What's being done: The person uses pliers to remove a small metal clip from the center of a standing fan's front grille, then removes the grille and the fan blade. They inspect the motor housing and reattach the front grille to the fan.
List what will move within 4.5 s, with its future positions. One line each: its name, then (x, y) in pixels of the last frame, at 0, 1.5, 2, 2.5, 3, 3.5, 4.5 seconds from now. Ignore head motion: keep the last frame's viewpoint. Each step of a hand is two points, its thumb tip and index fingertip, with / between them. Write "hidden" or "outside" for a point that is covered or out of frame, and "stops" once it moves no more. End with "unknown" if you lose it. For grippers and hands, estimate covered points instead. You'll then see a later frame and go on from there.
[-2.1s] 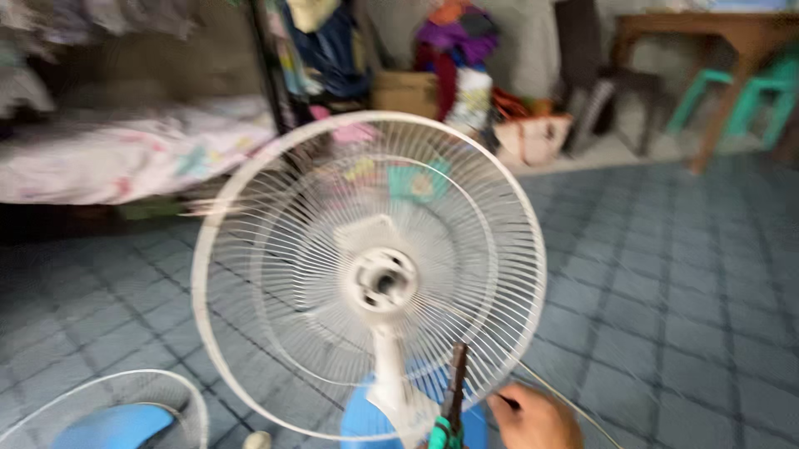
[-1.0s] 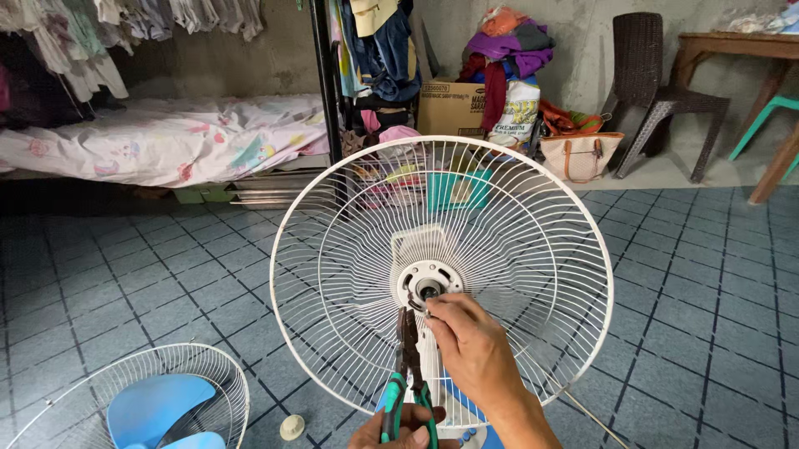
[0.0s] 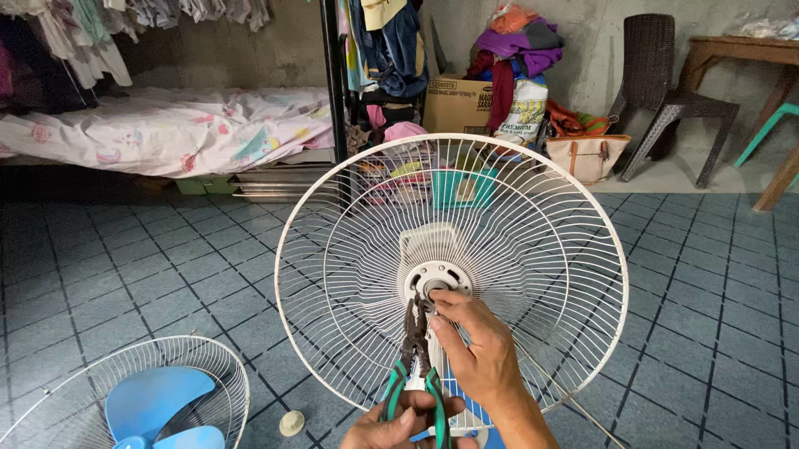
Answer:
green-handled pliers: (416, 362) hidden (406, 382) (406, 367) (414, 364) (414, 364) (409, 360)

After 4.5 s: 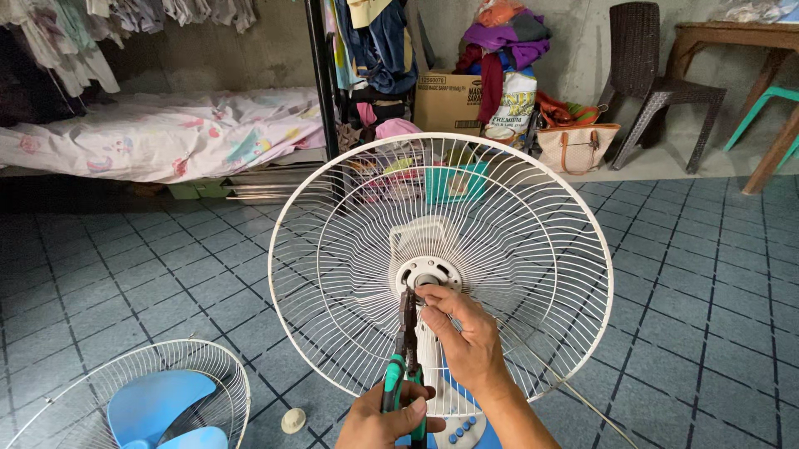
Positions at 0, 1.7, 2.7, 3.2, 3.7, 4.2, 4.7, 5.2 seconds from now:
green-handled pliers: (403, 354) (391, 365) (394, 354) (402, 354) (408, 361) (410, 369) (405, 359) (403, 357)
left hand: (419, 393)/(421, 394) (410, 434)/(412, 419) (410, 402)/(406, 398) (426, 401)/(412, 404) (408, 403)/(428, 419) (427, 424)/(426, 414) (421, 401)/(421, 401) (421, 391)/(423, 392)
right hand: (426, 312)/(422, 297) (424, 313)/(426, 314) stops

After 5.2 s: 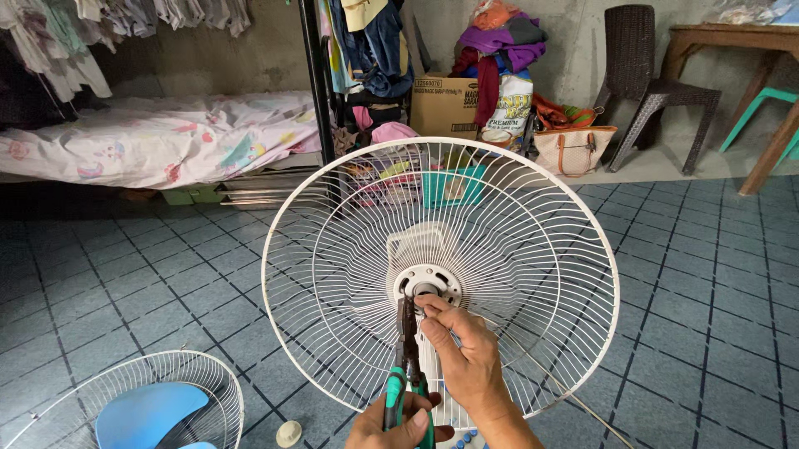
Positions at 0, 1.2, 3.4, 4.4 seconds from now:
green-handled pliers: (404, 365) (410, 370) (408, 371) (395, 382)
left hand: (423, 401)/(425, 402) (409, 418)/(441, 420) (411, 431)/(425, 428) (404, 448)/(405, 418)
right hand: (425, 322)/(425, 321) (385, 336)/(393, 352) (378, 332)/(382, 344) (422, 306)/(414, 323)

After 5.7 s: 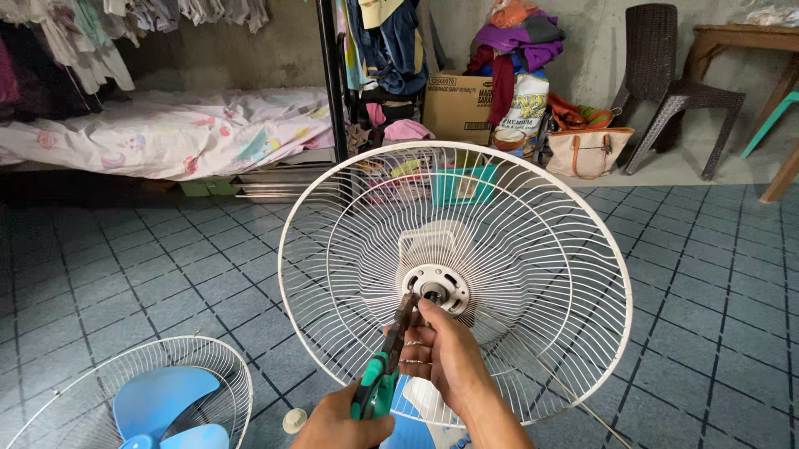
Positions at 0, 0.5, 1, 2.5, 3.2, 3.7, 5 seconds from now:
green-handled pliers: (388, 355) (405, 358) (401, 373) (395, 363) (419, 364) (402, 377) (390, 421)
left hand: (388, 421)/(383, 398) (394, 425)/(423, 394) (403, 427)/(414, 382) (398, 428)/(388, 398) (420, 426)/(451, 404) (405, 426)/(410, 409) (400, 443)/(401, 420)

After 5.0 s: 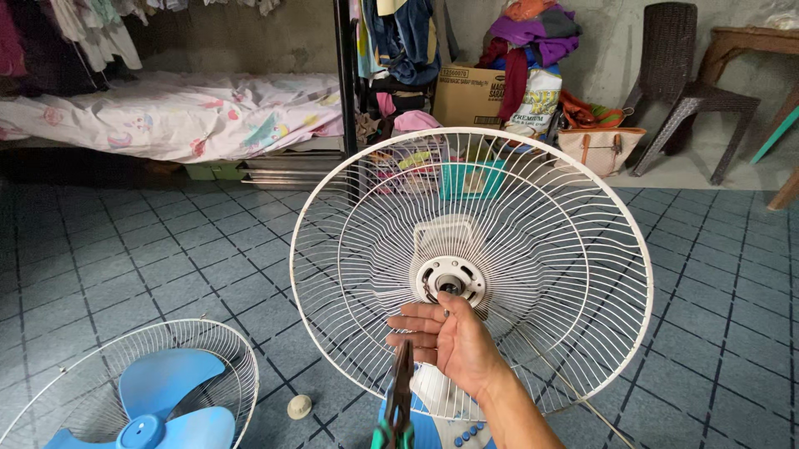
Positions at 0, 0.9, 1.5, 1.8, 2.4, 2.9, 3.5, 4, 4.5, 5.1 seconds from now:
green-handled pliers: (398, 408) (407, 355) (406, 350) (409, 353) (422, 368) (416, 371) (424, 378) (422, 376) (420, 380) (410, 386)
left hand: (408, 430)/(408, 407) (416, 415)/(401, 368) (416, 406)/(401, 361) (414, 420)/(409, 384) (435, 436)/(441, 391) (430, 433)/(416, 386) (420, 408)/(407, 368) (419, 418)/(404, 371) (421, 414)/(412, 377) (408, 396)/(409, 372)
right hand: (445, 291)/(401, 310) (448, 289)/(403, 311) (448, 290)/(406, 311) (450, 293)/(413, 307) (458, 295)/(421, 302) (451, 296)/(448, 339) (450, 295)/(438, 323) (483, 310)/(453, 319) (491, 296)/(481, 286) (435, 301)/(430, 315)

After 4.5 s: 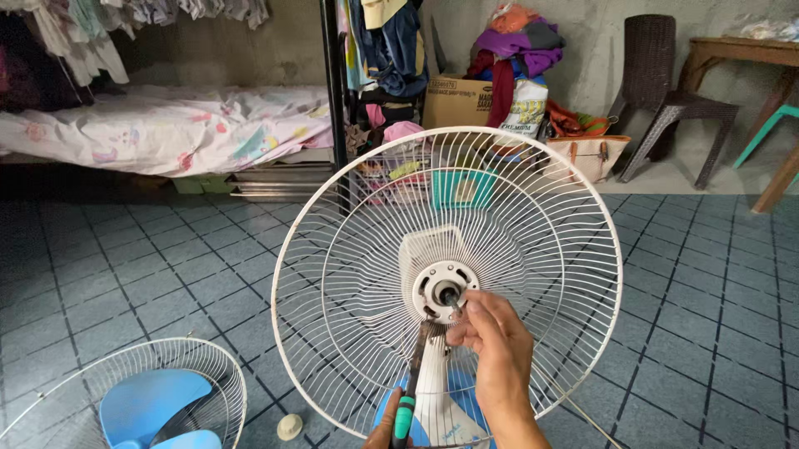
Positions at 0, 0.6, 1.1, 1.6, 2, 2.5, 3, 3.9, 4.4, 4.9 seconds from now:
green-handled pliers: (409, 393) (400, 400) (398, 366) (399, 367) (402, 358) (393, 356) (372, 366) (390, 361) stops
left hand: (412, 428)/(402, 390) (398, 409)/(399, 385) (400, 422)/(394, 404) (403, 418)/(400, 398) (402, 398)/(412, 407) (397, 400)/(400, 417) (387, 414)/(366, 376) (402, 424)/(378, 371) (397, 424)/(375, 367) (395, 422)/(374, 363)
right hand: (476, 307)/(467, 298) (422, 313)/(417, 327) (426, 318)/(421, 326) (432, 317)/(439, 312) (422, 321)/(428, 318) (421, 318)/(430, 323) (422, 319)/(429, 316) (420, 314)/(427, 316) (421, 309)/(425, 316) (413, 316)/(413, 324)

